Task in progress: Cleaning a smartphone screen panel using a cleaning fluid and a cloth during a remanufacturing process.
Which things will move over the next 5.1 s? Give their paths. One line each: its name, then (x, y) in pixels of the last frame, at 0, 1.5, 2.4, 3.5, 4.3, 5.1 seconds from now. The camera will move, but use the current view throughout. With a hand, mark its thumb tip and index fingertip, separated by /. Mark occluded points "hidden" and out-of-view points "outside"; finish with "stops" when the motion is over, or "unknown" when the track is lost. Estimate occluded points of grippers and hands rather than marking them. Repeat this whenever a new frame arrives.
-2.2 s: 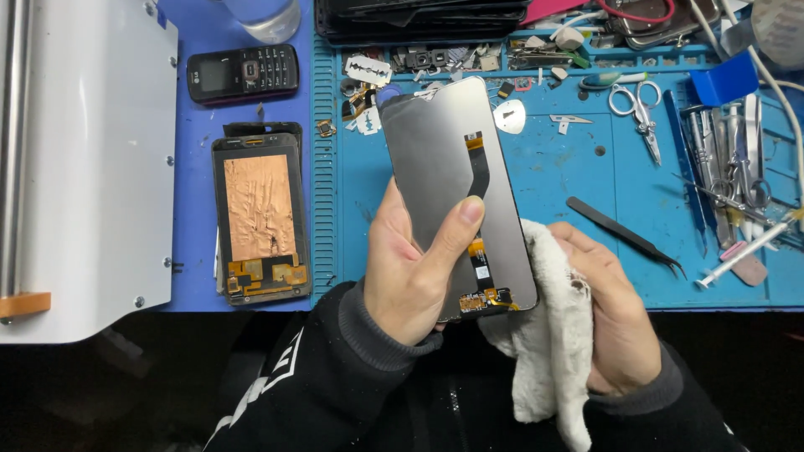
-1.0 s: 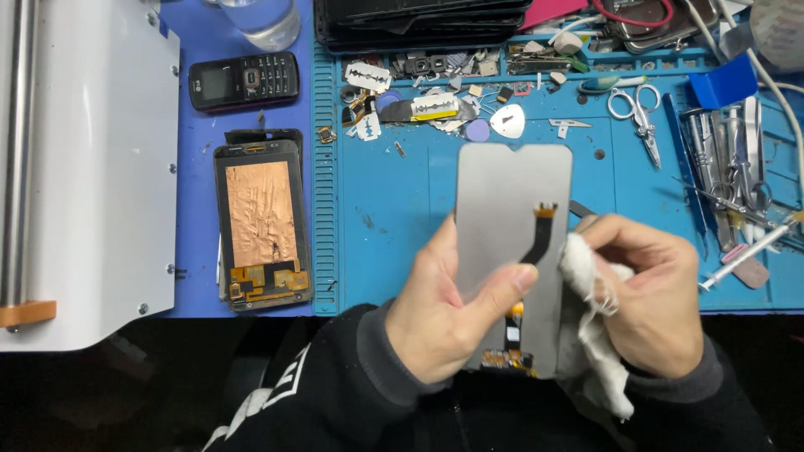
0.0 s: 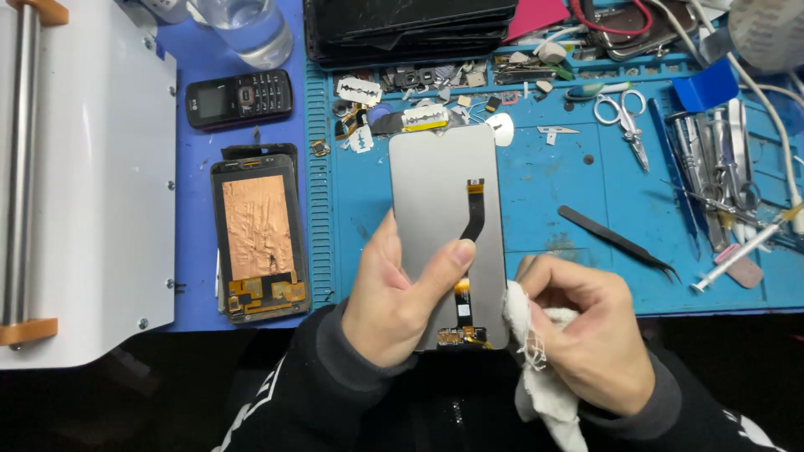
gray smartphone screen panel with flex cable: (450, 239) (395, 207) (469, 250) (493, 279) (422, 209) (469, 275)
white cleaning cloth: (540, 358) (569, 321) (550, 306) (565, 247) (541, 352) (547, 331)
left hand: (473, 263)/(472, 217) (399, 214)/(397, 170) (471, 261)/(472, 216) (501, 295)/(505, 248) (442, 225)/(439, 201) (488, 309)/(490, 275)
right hand: (518, 297)/(527, 298) (562, 280)/(557, 285) (519, 262)/(532, 264) (539, 198)/(547, 201) (512, 300)/(518, 305) (532, 276)/(543, 269)

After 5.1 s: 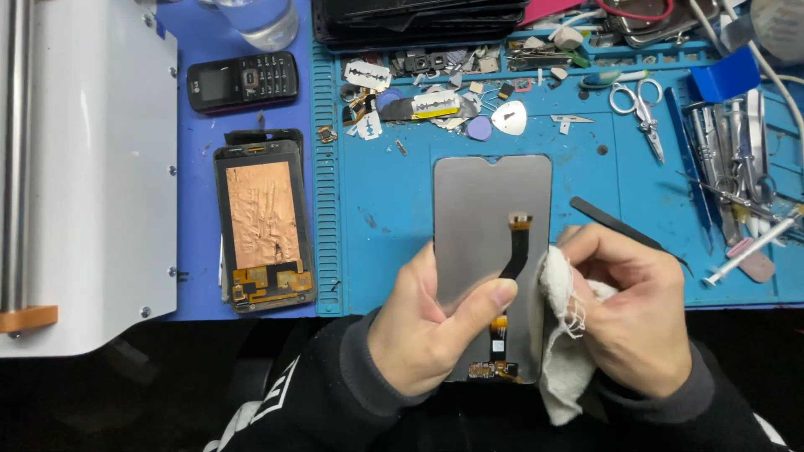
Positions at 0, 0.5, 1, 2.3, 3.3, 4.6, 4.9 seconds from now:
gray smartphone screen panel with flex cable: (490, 269) (511, 291) (440, 226) (537, 328) (514, 353) (516, 403) (508, 399)
white cleaning cloth: (565, 329) (583, 257) (535, 337) (595, 248) (588, 336) (579, 340) (576, 334)
left hand: (509, 305)/(511, 270) (516, 311)/(519, 274) (463, 248)/(459, 227) (549, 368)/(555, 323) (448, 276)/(525, 297) (474, 284)/(594, 364) (469, 304)/(549, 333)
right hand: (551, 272)/(563, 265) (561, 228)/(574, 232) (513, 298)/(523, 297) (598, 223)/(605, 225) (580, 308)/(574, 297) (572, 318)/(568, 320) (565, 313)/(565, 318)

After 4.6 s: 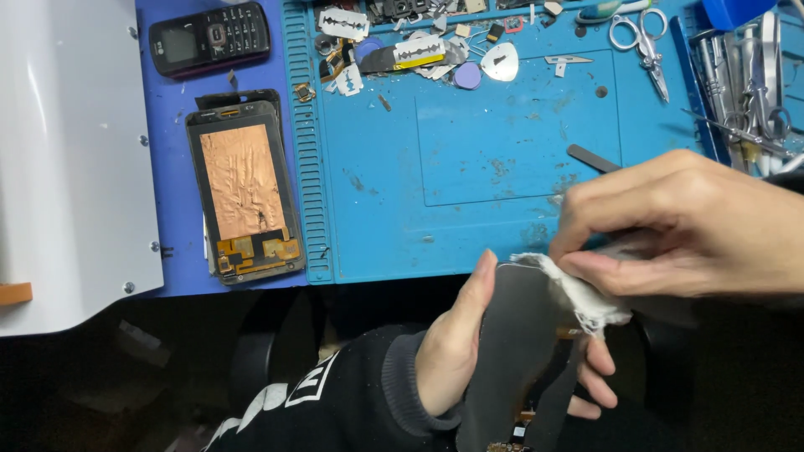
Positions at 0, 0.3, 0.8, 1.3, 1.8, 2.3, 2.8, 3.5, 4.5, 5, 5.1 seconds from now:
white cleaning cloth: (585, 295) (582, 289) (551, 296) (549, 296) (553, 296) (557, 290) (567, 292) (530, 296) (594, 292) (589, 288) (580, 291)
left hand: (474, 244)/(602, 319) (470, 265)/(554, 291) (464, 254)/(594, 317) (469, 251)/(597, 317) (462, 256)/(595, 322) (461, 280)/(510, 274) (453, 255)/(585, 316) (460, 254)/(587, 316) (456, 300)/(469, 262) (453, 277)/(539, 299) (459, 291)/(503, 283)
right hand: (578, 273)/(574, 275) (570, 267)/(571, 273) (533, 267)/(534, 273) (543, 262)/(543, 268) (548, 270)/(549, 273) (558, 261)/(551, 267) (546, 263)/(548, 268) (539, 268)/(533, 268) (581, 263)/(575, 268) stops

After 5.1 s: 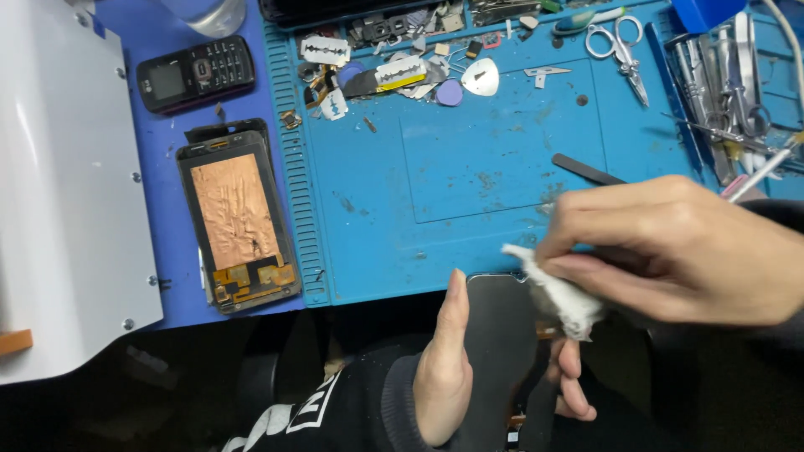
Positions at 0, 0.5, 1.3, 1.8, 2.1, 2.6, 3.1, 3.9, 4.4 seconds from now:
white cleaning cloth: (567, 296) (572, 299) (597, 312) (588, 300) (510, 292) (520, 296) (509, 294) (601, 277) (548, 297)
left hand: (450, 302)/(493, 291) (439, 272)/(573, 325) (437, 269)/(570, 322) (441, 283)/(531, 302) (443, 266)/(575, 308) (446, 265)/(569, 314) (451, 265)/(574, 307) (443, 263)/(574, 323) (450, 264)/(579, 315)
right hand: (566, 273)/(562, 278) (563, 274)/(554, 282) (590, 281)/(584, 288) (585, 275)/(574, 283) (506, 276)/(497, 276) (512, 273)/(508, 273) (514, 273)/(510, 274) (602, 257)/(587, 267) (539, 274)/(533, 274)

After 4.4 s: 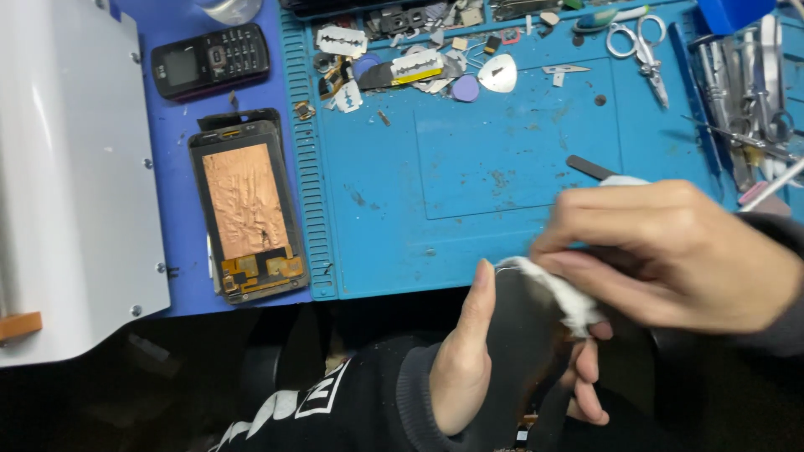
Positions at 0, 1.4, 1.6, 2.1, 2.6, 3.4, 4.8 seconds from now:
gray smartphone screen panel with flex cable: (528, 362) (422, 173) (418, 177) (438, 170) (458, 184) (415, 165) (410, 168)
white cleaning cloth: (569, 294) (521, 311) (562, 272) (537, 312) (535, 272) (522, 296) (521, 302)
left hand: (467, 257)/(598, 314) (435, 177)/(428, 145) (442, 175)/(432, 142) (474, 183)/(466, 163) (497, 199)/(492, 188) (457, 183)/(457, 163) (465, 189)/(463, 182)
right hand: (560, 270)/(554, 270) (545, 292)/(539, 284) (596, 242)/(587, 225) (544, 277)/(533, 264) (537, 216)/(533, 211) (520, 240)/(517, 235) (526, 249)/(518, 240)

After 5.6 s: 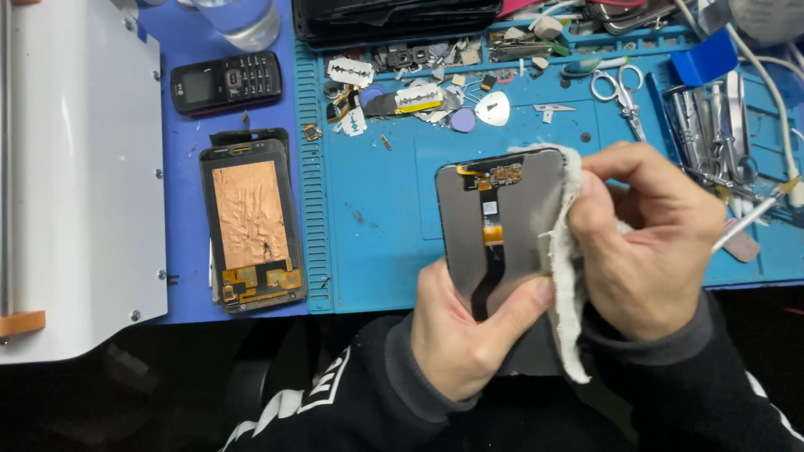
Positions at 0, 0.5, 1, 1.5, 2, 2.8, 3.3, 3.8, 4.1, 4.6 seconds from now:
gray smartphone screen panel with flex cable: (509, 261) (485, 244) (510, 289) (485, 252) (463, 234) (426, 207) (482, 249) (488, 261) (471, 249) (386, 181)
white cleaning cloth: (569, 251) (550, 298) (570, 229) (563, 295) (535, 310) (515, 339) (546, 286) (556, 251) (535, 269) (504, 373)
left hand: (537, 287)/(537, 265) (518, 273)/(518, 250) (543, 312)/(546, 265) (518, 274)/(522, 240) (505, 258)/(507, 228) (465, 226)/(459, 229) (510, 273)/(515, 243) (518, 287)/(521, 263) (502, 269)/(504, 239) (426, 196)/(428, 183)
right hand: (571, 202)/(568, 193) (550, 231)/(546, 227) (581, 177)/(581, 179) (562, 238)/(553, 234) (530, 245)/(532, 244) (509, 303)/(512, 307) (545, 232)/(544, 224) (547, 196)/(548, 195) (533, 209)/(531, 206) (520, 362)/(518, 356)

